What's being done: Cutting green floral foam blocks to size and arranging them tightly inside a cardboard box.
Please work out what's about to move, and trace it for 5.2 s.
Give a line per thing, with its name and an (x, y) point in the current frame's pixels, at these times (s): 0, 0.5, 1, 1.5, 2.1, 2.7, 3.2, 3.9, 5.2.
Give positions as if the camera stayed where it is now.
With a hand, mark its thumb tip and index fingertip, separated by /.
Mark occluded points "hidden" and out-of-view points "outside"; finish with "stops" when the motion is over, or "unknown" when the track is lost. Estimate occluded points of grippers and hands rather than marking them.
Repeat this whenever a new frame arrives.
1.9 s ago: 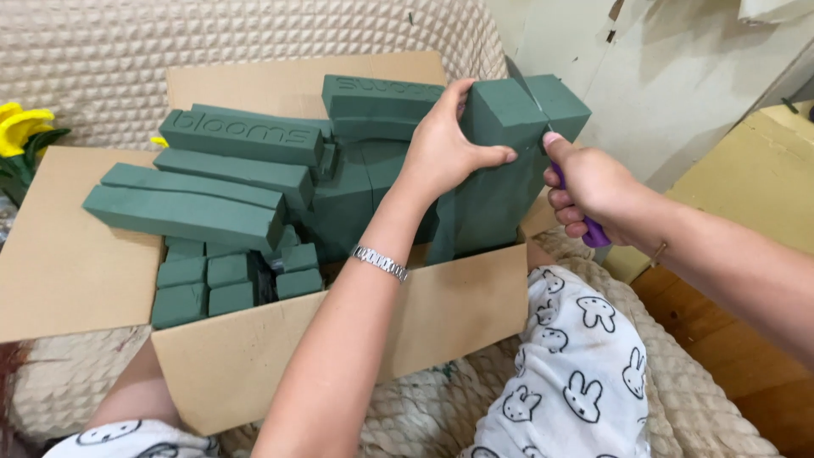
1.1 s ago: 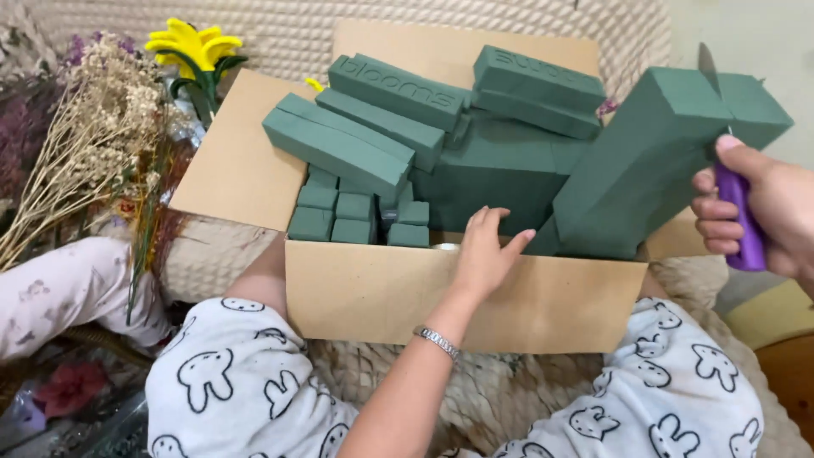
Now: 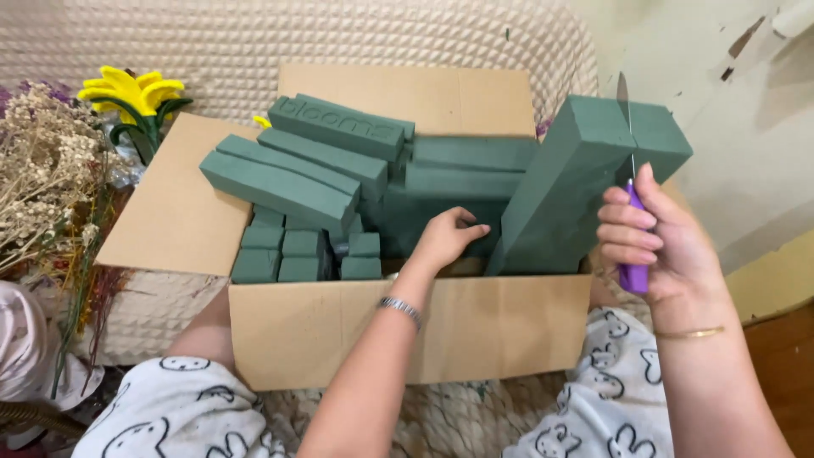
purple-handled knife: (632, 181) (635, 174) (629, 169) (635, 177) (638, 157) (658, 151) (658, 162) (668, 179) (648, 204)
green floral foam block: (581, 184) (580, 175) (578, 179) (587, 187) (582, 179) (588, 177) (589, 189) (600, 202) (604, 202)
left hand: (488, 229)/(474, 225) (483, 206)/(498, 204) (524, 112)/(521, 120) (642, 63)/(601, 89) (610, 153)/(555, 61) (610, 169)/(576, 103) (609, 184)/(575, 111) (615, 196)/(587, 116) (624, 197)/(589, 104)
right hand: (646, 165)/(632, 201) (653, 156)/(638, 193) (651, 150)/(630, 188) (659, 159)/(624, 197) (641, 136)/(630, 172) (654, 152)/(645, 192) (655, 165)/(660, 210) (660, 182)/(678, 228) (641, 205)/(656, 245)

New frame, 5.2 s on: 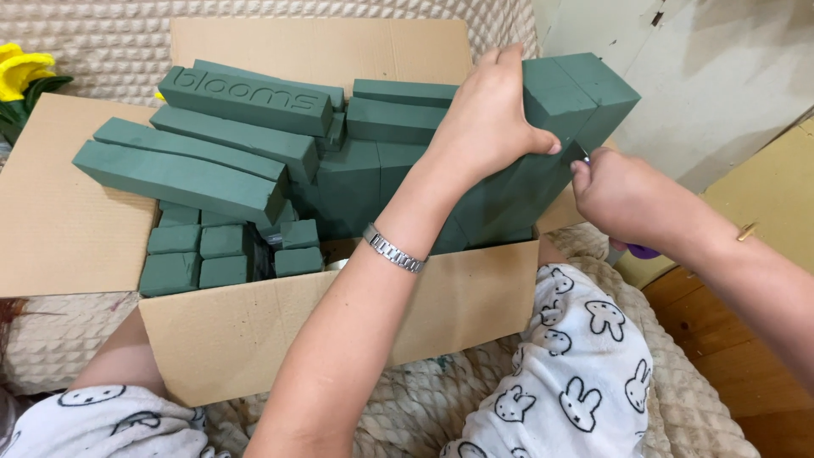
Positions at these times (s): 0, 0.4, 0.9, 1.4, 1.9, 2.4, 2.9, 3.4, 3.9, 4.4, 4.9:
purple-handled knife: (584, 158) (578, 171) (570, 182) (557, 199) (544, 211) (534, 217) (521, 221) (547, 171) (521, 198) (525, 214) (519, 221)
green floral foam block: (541, 159) (541, 163) (549, 160) (554, 155) (559, 153) (558, 150) (547, 142) (509, 108) (468, 130) (470, 144) (473, 147)
left hand: (560, 152)/(519, 51) (564, 152)/(528, 66) (565, 155)/(534, 75) (571, 153)/(539, 84) (574, 150)/(544, 87) (570, 147)/(540, 79) (559, 124)/(534, 59) (512, 128)/(418, 106) (486, 167)/(458, 177) (475, 166)/(452, 194) (478, 162)/(456, 195)
right hand: (576, 160)/(593, 200) (572, 172)/(585, 209) (565, 183)/(578, 218) (552, 200)/(560, 227) (539, 213)/(548, 238) (529, 223)/(538, 243) (516, 228)/(525, 243) (537, 178)/(558, 208) (528, 215)/(542, 224) (521, 226)/(533, 236) (513, 229)/(525, 236)

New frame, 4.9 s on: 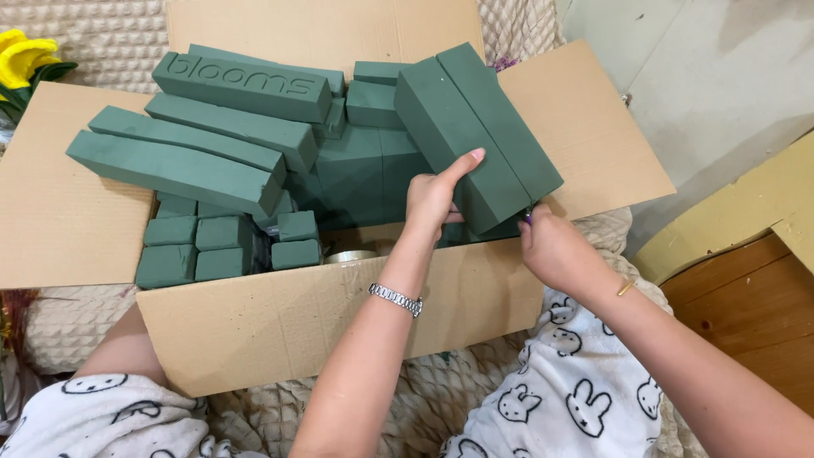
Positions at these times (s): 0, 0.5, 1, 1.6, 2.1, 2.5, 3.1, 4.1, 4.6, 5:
purple-handled knife: (528, 216) (524, 222) (519, 211) (505, 204) (573, 111) (529, 94) (506, 63) (614, 78) (603, 78) (592, 82)
green floral foam block: (478, 137) (477, 137) (420, 134) (421, 159) (412, 149) (351, 145) (336, 151) (534, 120) stops
green foam half-block with embossed lettering: hidden hidden (491, 118) (491, 118) (484, 131) (479, 129) (471, 86) (453, 78) stops
left hand: (483, 155)/(461, 188) (484, 153)/(461, 188) (439, 148)/(441, 173) (440, 169)/(436, 193) (431, 163)/(431, 179) (383, 177)/(364, 156) (353, 181)/(333, 165) (517, 174)/(502, 119) stops
right hand: (521, 225)/(534, 232) (516, 230)/(529, 237) (521, 233)/(537, 243) (517, 237)/(528, 244) (526, 186)/(572, 165) (499, 174)/(552, 119) (528, 100)/(525, 83) (629, 134)/(626, 168) (612, 129)/(631, 162) (599, 140)/(621, 167)

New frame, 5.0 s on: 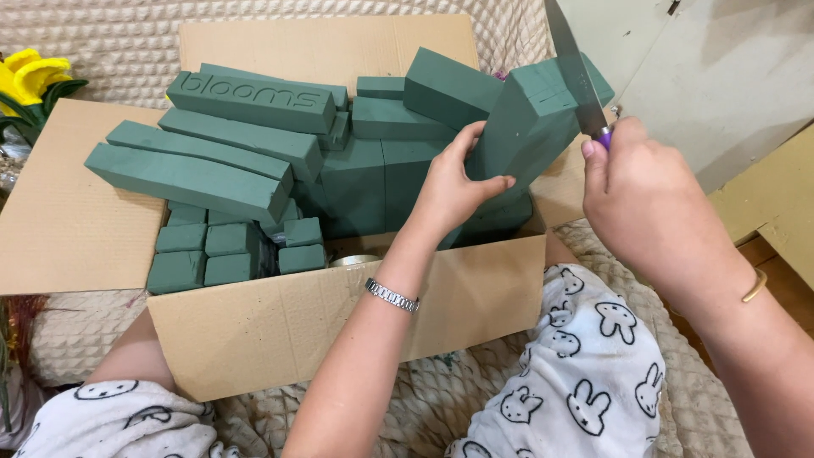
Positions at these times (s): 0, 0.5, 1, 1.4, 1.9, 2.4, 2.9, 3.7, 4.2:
purple-handled knife: (584, 93) (576, 94) (571, 101) (567, 108) (562, 142) (554, 158) (543, 170) (523, 196) (511, 222)
right hand: (591, 145)/(613, 170) (587, 152)/(606, 178) (582, 162)/(599, 174) (578, 167)/(593, 176) (565, 177)/(584, 191) (557, 188)/(573, 193) (543, 200)/(559, 201) (527, 224)/(538, 224) (515, 242)/(527, 244)

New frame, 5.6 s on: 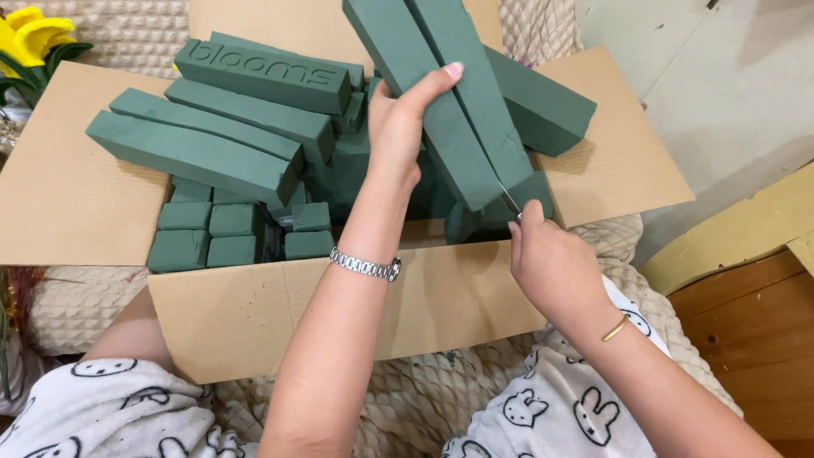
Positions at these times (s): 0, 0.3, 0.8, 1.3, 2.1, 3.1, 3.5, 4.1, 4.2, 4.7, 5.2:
purple-handled knife: (510, 202) (494, 200) (505, 199) (610, 64) (599, 87) (622, 57) (615, 59) (614, 68) (613, 69) (607, 78) (606, 81)
green floral foam block: (445, 95) (420, 92) (310, 52) (201, 102) (208, 102) stops
green foam half-block with embossed lettering: (537, 104) (537, 104) (537, 104) (537, 104) (490, 73) (570, 94) (578, 95) (583, 100) (581, 100) (576, 107) (576, 108)
left hand: (453, 72)/(426, 64) (431, 71)/(406, 62) (298, 22)/(300, 39) (230, 80)/(129, 87) (486, 156)/(412, 92) (535, 165)/(515, 124) (534, 168)/(518, 130) stops
right hand: (515, 230)/(534, 238) (501, 225)/(518, 232) (526, 238)/(545, 246) (575, 138)/(614, 122) (551, 152)/(573, 95) (635, 122)/(636, 142) (618, 129)/(634, 147) (621, 132)/(631, 153) (619, 133)/(631, 156) (616, 135)/(632, 151) (614, 137)/(625, 159)

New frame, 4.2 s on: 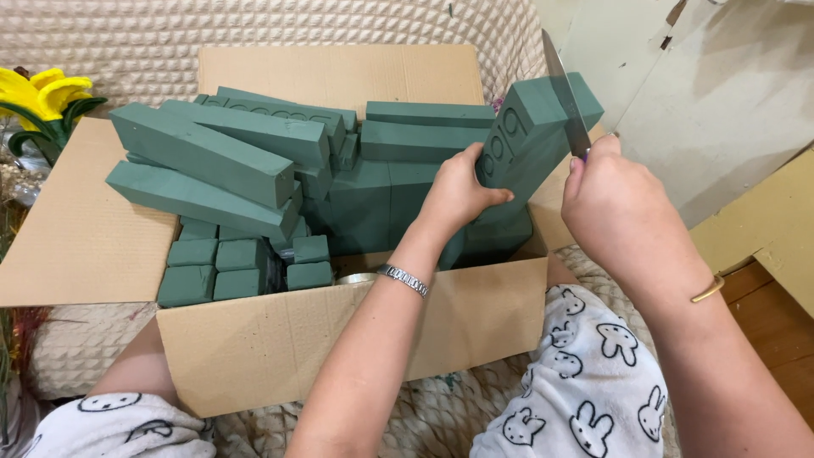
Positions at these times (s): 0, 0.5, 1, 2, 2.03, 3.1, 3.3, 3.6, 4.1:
purple-handled knife: (570, 109) (566, 117) (565, 120) (556, 151) (555, 153) (533, 180) (528, 183) (523, 190) (518, 200)
left hand: (513, 197)/(498, 159) (512, 199)/(498, 159) (513, 200)/(497, 157) (511, 198)/(490, 152) (511, 199)/(488, 150) (510, 197)/(486, 148) stops
right hand: (580, 163)/(593, 182) (579, 164)/(595, 177) (577, 166)/(589, 184) (565, 179)/(575, 190) (567, 177)/(574, 190) (531, 211)/(544, 219) (521, 215)/(538, 222) (521, 211)/(532, 223) (519, 225)/(531, 234)

